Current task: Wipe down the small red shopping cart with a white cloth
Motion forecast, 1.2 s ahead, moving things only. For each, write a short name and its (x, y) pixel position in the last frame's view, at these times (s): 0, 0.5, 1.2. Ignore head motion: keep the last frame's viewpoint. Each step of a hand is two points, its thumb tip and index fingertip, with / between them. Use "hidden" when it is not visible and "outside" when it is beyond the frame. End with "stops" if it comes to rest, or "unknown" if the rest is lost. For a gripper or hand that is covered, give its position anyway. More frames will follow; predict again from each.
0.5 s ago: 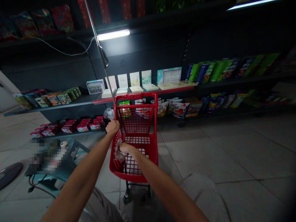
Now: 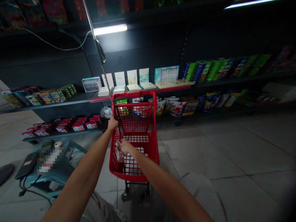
small red shopping cart: (134, 138) (139, 139) (142, 143)
white cloth: (119, 152) (124, 134) (130, 134)
right hand: (118, 148)/(117, 145) (125, 129)/(123, 124) (131, 137)/(129, 135)

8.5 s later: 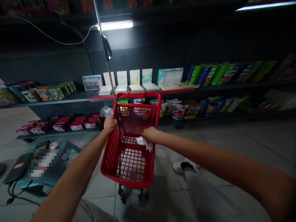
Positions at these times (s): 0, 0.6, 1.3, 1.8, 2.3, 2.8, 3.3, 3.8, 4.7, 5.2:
small red shopping cart: (133, 142) (131, 139) (130, 132) (134, 128) (139, 126) (142, 127) (143, 126) stops
white cloth: (144, 142) (145, 125) (142, 123) (134, 128) (125, 130) (148, 120) (127, 132) (140, 125) (118, 150) (165, 131)
left hand: (115, 119)/(115, 119) (120, 116)/(119, 114) (130, 148)/(125, 159) (116, 136)/(116, 147) (117, 136)/(116, 138) (117, 134)/(117, 139) (117, 135)/(117, 139) (117, 135)/(117, 140) (125, 136)/(120, 143) (126, 139)/(119, 145)
right hand: (147, 141)/(145, 139) (147, 121)/(150, 120) (143, 120)/(145, 120) (134, 128)/(139, 126) (131, 133)/(127, 128) (154, 121)/(151, 117) (124, 139)/(122, 137) (149, 131)/(143, 122) (117, 152)/(118, 146) (166, 134)/(167, 130)

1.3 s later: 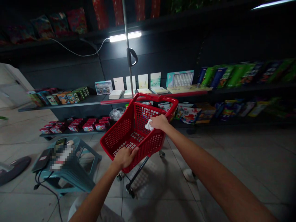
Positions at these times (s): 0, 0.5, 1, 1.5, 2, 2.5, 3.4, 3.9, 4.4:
small red shopping cart: (137, 133) (142, 129) (147, 128) (149, 128) (151, 128) (150, 128) (151, 127) stops
white cloth: (149, 125) (142, 129) (133, 130) (156, 123) (134, 133) (148, 127) (126, 150) (173, 134) (130, 152)
left hand: (137, 148)/(132, 158) (125, 136)/(124, 146) (125, 136)/(124, 138) (126, 135)/(125, 139) (125, 135)/(125, 139) (125, 136)/(125, 140) (133, 137)/(128, 143) stops
right hand: (151, 122)/(153, 122) (142, 129)/(146, 128) (139, 134)/(135, 129) (162, 123)/(159, 119) (132, 139)/(130, 137) (156, 132)/(150, 123) (125, 151)/(126, 145) (174, 136)/(175, 133) (127, 155)/(128, 148)

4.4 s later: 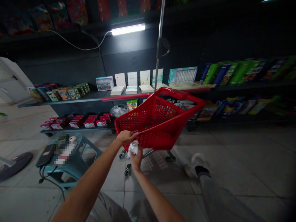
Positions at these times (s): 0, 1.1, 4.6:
small red shopping cart: (156, 122) (157, 122) (149, 124)
white cloth: (133, 148) hidden (159, 161)
left hand: (138, 134)/(131, 141) (138, 133)/(131, 140) (134, 131)/(134, 132)

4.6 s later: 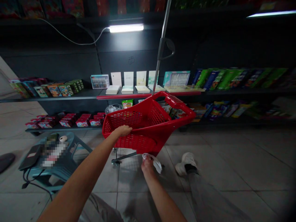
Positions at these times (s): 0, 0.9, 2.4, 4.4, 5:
small red shopping cart: (144, 125) (137, 127) (134, 127) (129, 124) (130, 124)
white cloth: (153, 162) (192, 112) (161, 119) (139, 126) (154, 111)
left hand: (129, 131)/(129, 132) (122, 129)/(120, 133) (117, 125)/(114, 129) (120, 122)/(118, 120) (111, 116)/(111, 118)
right hand: (143, 153)/(142, 154) (181, 122)/(177, 120) (162, 119)/(159, 117) (147, 126)/(141, 124) (161, 112)/(156, 110)

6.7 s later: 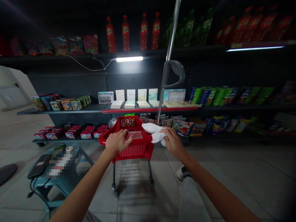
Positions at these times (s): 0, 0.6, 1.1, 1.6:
white cloth: (155, 132) (126, 125) (145, 129) hidden
left hand: (132, 136)/(128, 134) (136, 142)/(126, 134) (134, 142)/(125, 135) (124, 133)/(120, 136)
right hand: (165, 136)/(159, 133) (123, 125)/(123, 120) (138, 124)/(140, 122) unknown

